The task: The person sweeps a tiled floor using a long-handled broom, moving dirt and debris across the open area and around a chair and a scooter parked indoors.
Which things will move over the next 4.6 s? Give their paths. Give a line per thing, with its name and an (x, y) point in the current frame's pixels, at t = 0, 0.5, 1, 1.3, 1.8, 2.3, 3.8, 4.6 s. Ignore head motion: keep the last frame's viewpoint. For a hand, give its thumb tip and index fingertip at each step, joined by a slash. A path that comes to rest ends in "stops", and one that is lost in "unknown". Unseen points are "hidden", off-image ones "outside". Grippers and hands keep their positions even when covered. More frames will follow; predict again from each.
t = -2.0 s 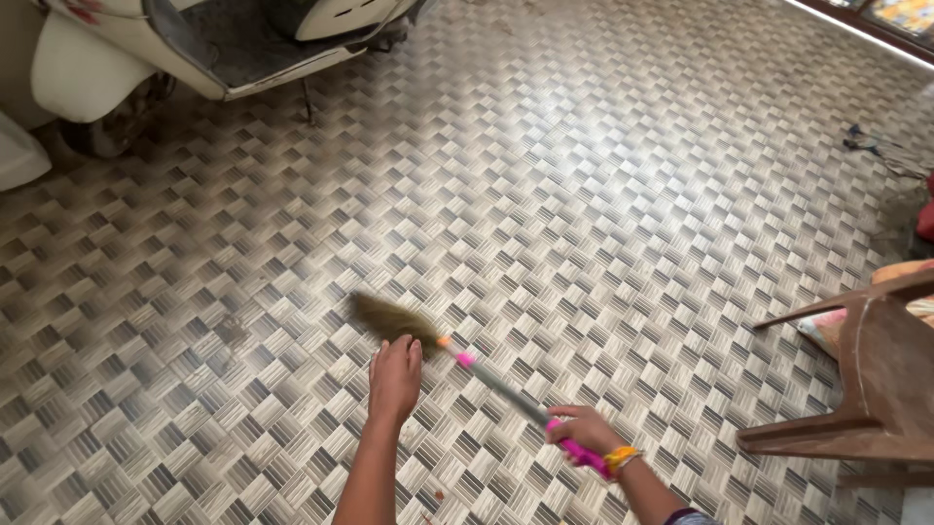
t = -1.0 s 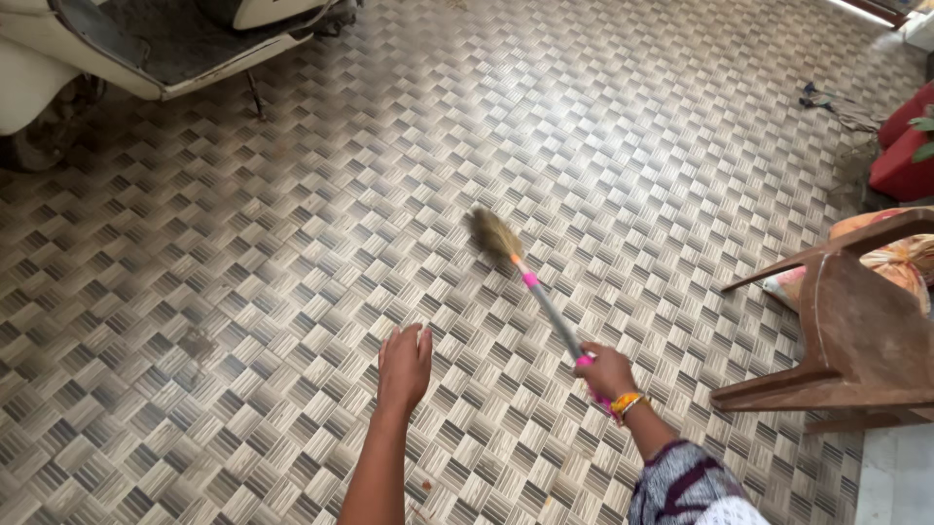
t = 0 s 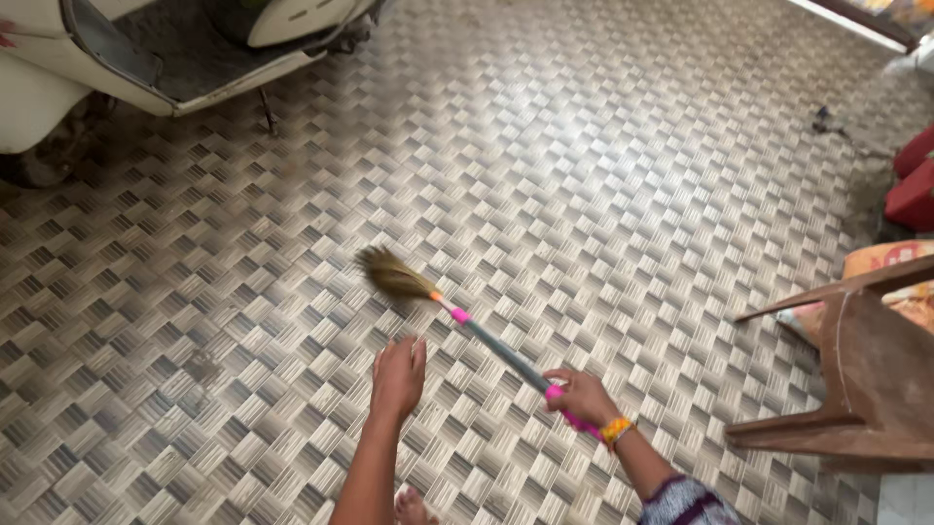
grass broom with pink and grey handle: (466, 319) (468, 259) (469, 273) (452, 227) (474, 227) (428, 189) (380, 176) (299, 177)
left hand: (422, 344)/(414, 337) (388, 294)/(383, 289) (367, 265)/(364, 265) (369, 260)/(365, 260) (393, 226)/(392, 230) (409, 199)/(398, 199) (343, 184)/(328, 184) (280, 168)/(269, 166)
right hand: (547, 410)/(544, 374) (504, 361)/(512, 334) (496, 348)/(506, 330) (477, 315)/(495, 293) (503, 293)/(510, 279) (497, 254)/(496, 240) (448, 237)/(448, 220) (368, 246)/(376, 226)

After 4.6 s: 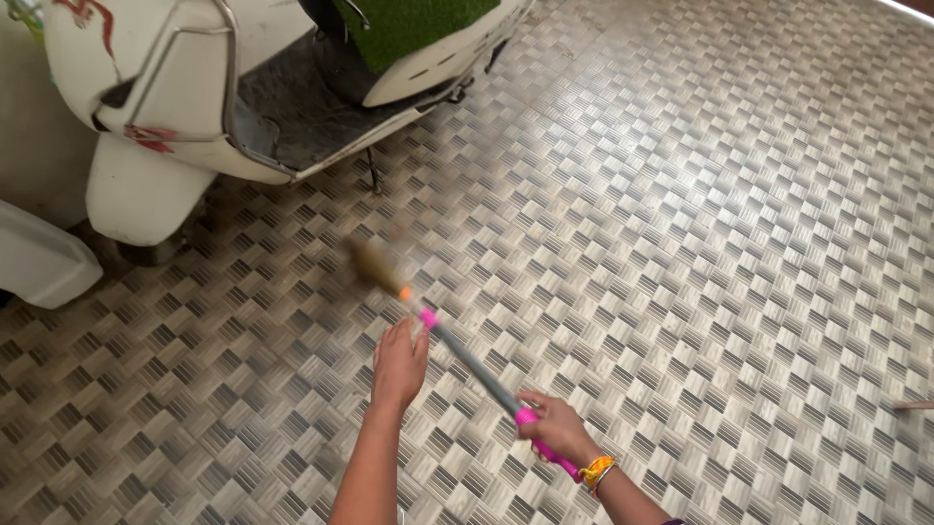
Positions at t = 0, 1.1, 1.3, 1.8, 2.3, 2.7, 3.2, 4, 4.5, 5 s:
grass broom with pink and grey handle: (436, 327) (410, 283) (469, 271) (507, 251) (561, 261) (513, 251) (477, 186) (488, 169) (476, 156) (586, 183)
left hand: (425, 332)/(408, 318) (375, 299)/(361, 292) (383, 286)/(368, 277) (461, 271)/(448, 262) (464, 276)/(454, 267) (452, 250)/(443, 240) (444, 219)/(436, 211) (446, 185)/(438, 180) (458, 173)/(450, 168) (483, 198)/(473, 191)
right hand: (520, 434)/(520, 392) (471, 365)/(471, 338) (511, 345)/(512, 330) (548, 343)/(558, 326) (568, 346)/(580, 327) (546, 335)/(554, 319) (498, 280)/(510, 266) (506, 248)/(519, 239) (501, 211)/(505, 203) (563, 233)/(578, 234)

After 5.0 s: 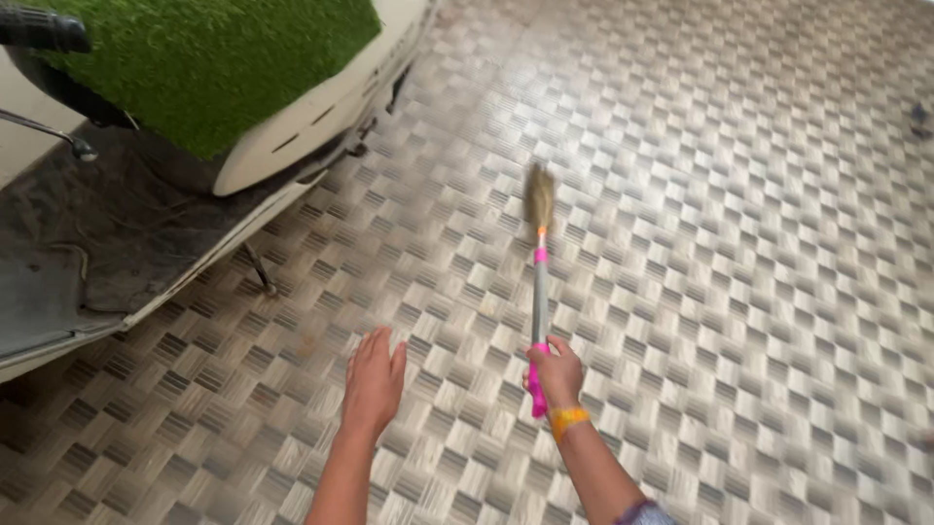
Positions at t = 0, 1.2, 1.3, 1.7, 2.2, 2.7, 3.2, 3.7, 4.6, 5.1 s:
grass broom with pink and grey handle: (541, 265) (597, 524) (617, 509) outside (635, 493) (607, 508) outside outside (472, 411) (493, 399)
left hand: (401, 348)/(384, 331) outside/(453, 494) outside/(468, 516) outside (561, 492)/(553, 451) (513, 463)/(517, 434) (515, 468)/(526, 447) (455, 417)/(473, 405) (429, 336)/(442, 328) (412, 336)/(424, 326)
right hand: (528, 350)/(545, 336) outside outside outside outside outside outside outside (341, 412)/(394, 433) (329, 418)/(389, 443)

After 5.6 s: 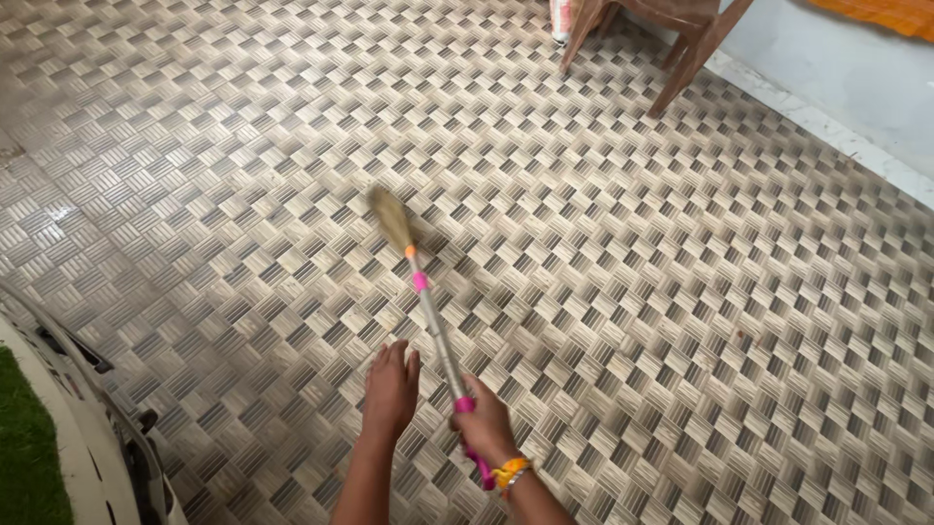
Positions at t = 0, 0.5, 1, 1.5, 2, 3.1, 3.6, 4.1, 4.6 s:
grass broom with pink and grey handle: (425, 293) (560, 326) (547, 264) (574, 301) (656, 268) (660, 243) (620, 193) (665, 233) (580, 179)
left hand: (416, 352)/(404, 343) (459, 329)/(448, 319) (489, 313)/(477, 303) (522, 301)/(510, 291) (559, 279)/(547, 270) (564, 231)/(551, 227) (579, 217)/(567, 213) (579, 201)/(565, 199) (541, 199)/(529, 197)
right hand: (454, 423)/(461, 374) (542, 413)/(550, 387) (548, 400)/(569, 357) (560, 389)/(571, 367) (624, 375)/(646, 351) (631, 305)/(650, 291) (632, 284)/(638, 268) (647, 299)/(655, 297) (592, 277)/(605, 254)

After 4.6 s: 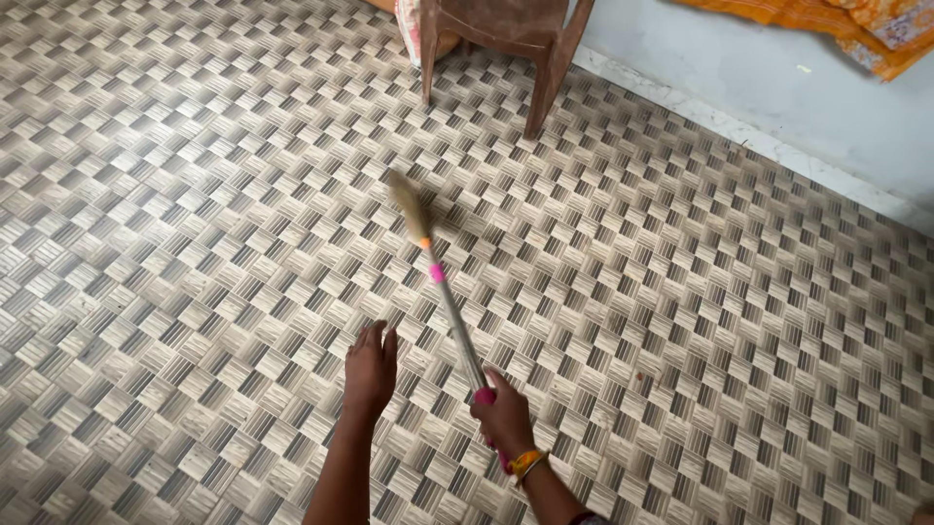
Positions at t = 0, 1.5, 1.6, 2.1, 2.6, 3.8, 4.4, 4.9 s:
grass broom with pink and grey handle: (441, 283) (401, 280) (406, 255) (491, 220) (434, 185) (518, 152) (544, 97) (541, 98)
left hand: (392, 329)/(383, 321) (395, 276)/(389, 271) (397, 263)/(388, 261) (401, 236)/(389, 234) (418, 229)/(407, 234) (474, 166)/(465, 171) (492, 138)/(482, 139) (488, 148)/(479, 146)
right hand: (473, 407)/(487, 365) (441, 372)/(447, 342) (447, 353)/(454, 320) (489, 280)/(491, 280) (488, 270)/(482, 245) (538, 216)/(546, 200) (541, 161)/(547, 146) (546, 150)/(551, 134)

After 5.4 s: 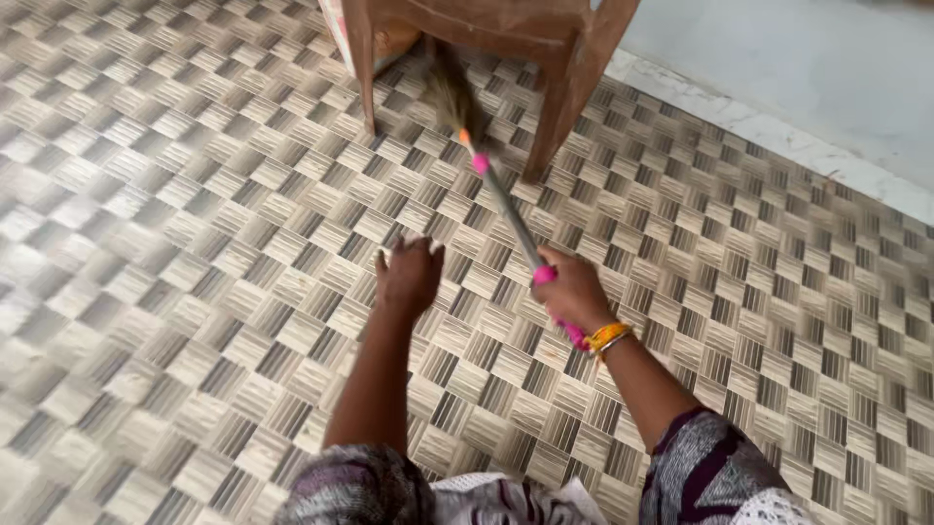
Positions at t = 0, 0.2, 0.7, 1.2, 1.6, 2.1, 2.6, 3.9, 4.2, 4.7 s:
grass broom with pink and grey handle: (486, 174) (461, 184) (388, 268) (308, 298) (242, 413) (341, 234) (323, 298) (274, 238) (182, 292) (201, 328)
left hand: (441, 247)/(430, 244) (426, 265)/(415, 262) (364, 324)/(354, 320) (248, 392)/(246, 383) (156, 453)/(162, 443) (181, 423)/(158, 415) (284, 347)/(252, 357) (208, 402)/(197, 417) (212, 365)/(192, 392) (244, 304)/(237, 336)
right hand: (541, 288)/(544, 240) (556, 317)/(551, 262) (481, 429)/(473, 358) (455, 467)/(448, 388) outside/(346, 497) (431, 394)/(426, 338) (458, 348)/(426, 315) (396, 318)/(379, 279) (331, 302)/(292, 287) (345, 189)/(298, 207)

